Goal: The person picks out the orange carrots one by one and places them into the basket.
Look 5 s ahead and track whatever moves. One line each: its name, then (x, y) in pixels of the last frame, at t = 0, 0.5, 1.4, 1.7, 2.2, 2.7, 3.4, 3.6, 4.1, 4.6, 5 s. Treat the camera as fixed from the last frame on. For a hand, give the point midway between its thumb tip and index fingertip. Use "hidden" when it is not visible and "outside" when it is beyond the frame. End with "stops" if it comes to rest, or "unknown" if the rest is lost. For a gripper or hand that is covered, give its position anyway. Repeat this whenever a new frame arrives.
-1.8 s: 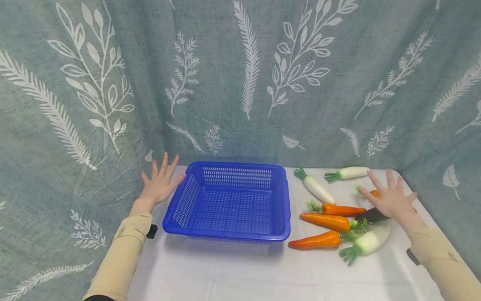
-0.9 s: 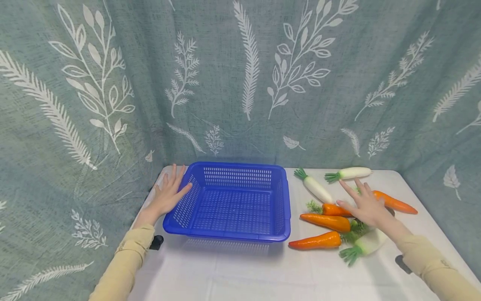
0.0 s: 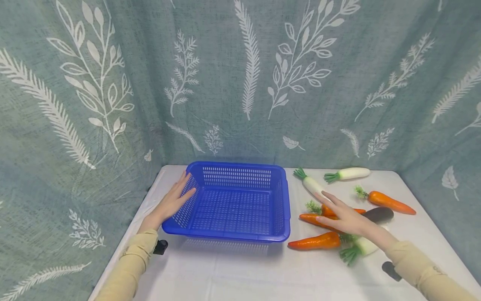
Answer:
orange carrot with reddish tip: (318, 242) (318, 242) (316, 245) (316, 244) (316, 244) (316, 244) (316, 236) (317, 234) (319, 227) (319, 216) (316, 209)
right hand: (303, 204) (296, 226) (303, 244) (303, 243) (303, 243) (302, 243) (302, 234) (302, 232) (306, 225) (306, 213) (301, 205)

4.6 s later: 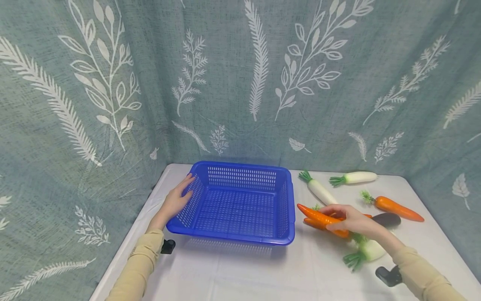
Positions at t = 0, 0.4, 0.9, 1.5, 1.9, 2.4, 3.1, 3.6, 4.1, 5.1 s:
orange carrot with reddish tip: (324, 220) (321, 213) (310, 203) (294, 202) (283, 195) (270, 190) (257, 191) (256, 193) (254, 202) (244, 206)
right hand: (311, 217) (306, 209) (297, 200) (281, 197) (271, 192) (258, 185) (247, 185) (245, 186) (244, 195) (239, 199)

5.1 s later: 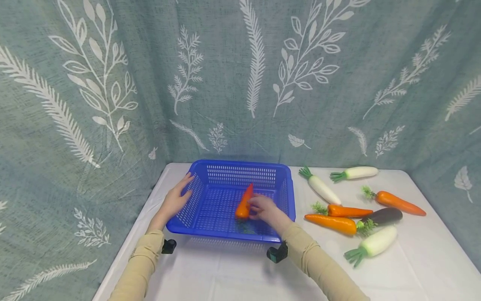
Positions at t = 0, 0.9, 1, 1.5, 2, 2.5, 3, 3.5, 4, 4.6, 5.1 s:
orange carrot with reddish tip: (245, 203) (227, 206) stops
right hand: (239, 197) (237, 200) (236, 200) (236, 199) (235, 198) (236, 195) (238, 191) (242, 190) (252, 190) (275, 189) (290, 196)

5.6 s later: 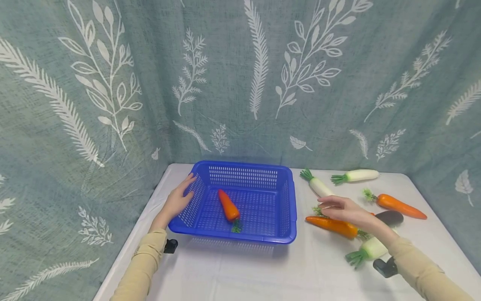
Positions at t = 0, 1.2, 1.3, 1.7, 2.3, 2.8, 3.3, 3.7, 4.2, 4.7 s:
right hand: (309, 205) (323, 224) (322, 225) (321, 226) (320, 226) (320, 226) (320, 227) (319, 227) (320, 224) (321, 218)

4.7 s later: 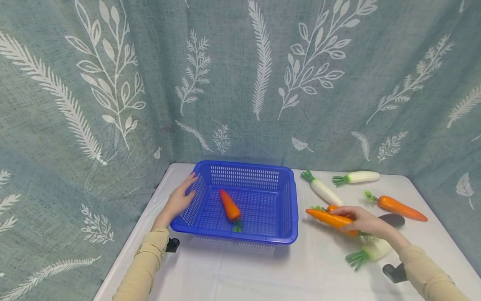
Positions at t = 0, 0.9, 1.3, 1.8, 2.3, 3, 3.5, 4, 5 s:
lighter orange carrot: (334, 221) (334, 213) (331, 207) (326, 202) (319, 201) (310, 200) (301, 199) (290, 196) (264, 192)
right hand: (322, 219) (322, 211) (319, 205) (313, 199) (308, 198) (298, 196) (290, 195) (281, 192) (256, 189)

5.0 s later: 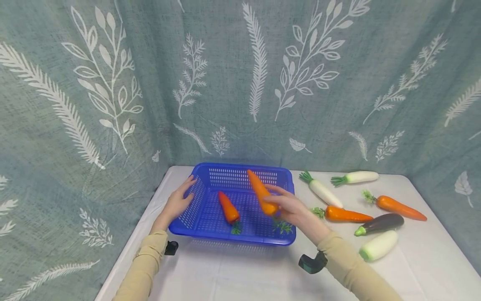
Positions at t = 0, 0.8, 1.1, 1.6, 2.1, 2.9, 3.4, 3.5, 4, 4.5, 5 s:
orange carrot with reddish tip: (228, 209) (228, 209) (228, 209) (228, 209) (228, 209) (228, 209) (227, 208) (227, 208) (225, 208) (219, 208) (216, 208)
lighter orange carrot: (262, 193) (251, 197) (250, 200) (247, 203) (245, 208) (244, 211) (241, 211) (241, 211) (238, 211) (232, 211) (228, 213)
right hand: (254, 190) (243, 194) (241, 196) (238, 199) (235, 203) (233, 206) unknown

